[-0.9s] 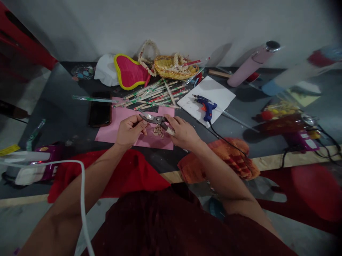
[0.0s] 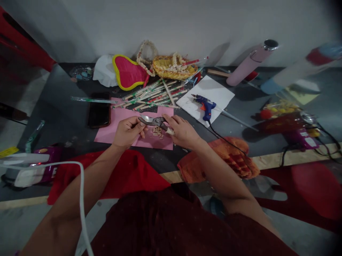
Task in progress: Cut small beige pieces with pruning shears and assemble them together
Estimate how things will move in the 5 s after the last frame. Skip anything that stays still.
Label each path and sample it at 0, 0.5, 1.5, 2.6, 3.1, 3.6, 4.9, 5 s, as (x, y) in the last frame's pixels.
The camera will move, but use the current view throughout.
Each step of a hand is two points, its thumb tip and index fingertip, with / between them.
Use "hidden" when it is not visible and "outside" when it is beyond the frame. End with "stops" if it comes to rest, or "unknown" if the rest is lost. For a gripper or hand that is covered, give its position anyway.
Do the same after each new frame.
pruning shears with red handles: (160, 122) (160, 121) (160, 121) (160, 123) (160, 123) (163, 123) (170, 116) (169, 116)
small beige stick piece: (141, 122) (141, 120) (140, 120) (140, 123) (140, 123) hidden (145, 119) (149, 122)
left hand: (147, 123)/(145, 127) (146, 121)/(145, 125) (146, 121)/(144, 125) (147, 126)/(145, 127) (147, 125)/(145, 127) (149, 131)/(147, 130) (148, 123)/(145, 121) (150, 125)/(148, 123)
right hand: (167, 132)/(163, 115) (167, 131)/(164, 115) (168, 131)/(163, 116) (168, 132)/(162, 115) (169, 132)/(162, 117) (176, 129)/(166, 110) (173, 125)/(171, 119) (171, 126)/(171, 120)

